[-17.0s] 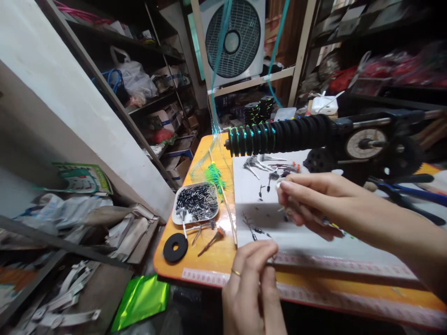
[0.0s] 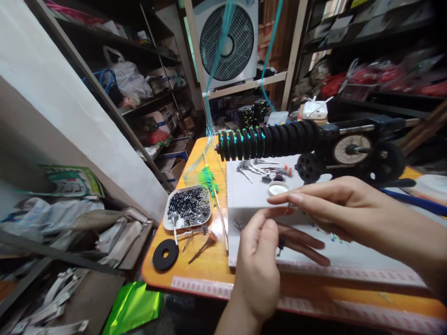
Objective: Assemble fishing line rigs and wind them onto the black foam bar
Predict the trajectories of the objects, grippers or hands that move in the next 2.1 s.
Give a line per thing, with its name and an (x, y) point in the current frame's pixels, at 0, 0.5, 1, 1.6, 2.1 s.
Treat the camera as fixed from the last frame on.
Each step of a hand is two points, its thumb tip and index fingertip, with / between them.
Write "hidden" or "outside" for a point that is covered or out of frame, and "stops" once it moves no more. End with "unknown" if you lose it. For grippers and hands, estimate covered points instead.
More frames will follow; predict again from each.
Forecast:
thin fishing line rig with small black fittings: (281, 216) (279, 204) (286, 225) (285, 236) (286, 239)
left hand: (274, 213)/(298, 215) (282, 196)/(294, 222) (280, 222)/(304, 250) (271, 237)/(304, 269) (269, 247)/(313, 275)

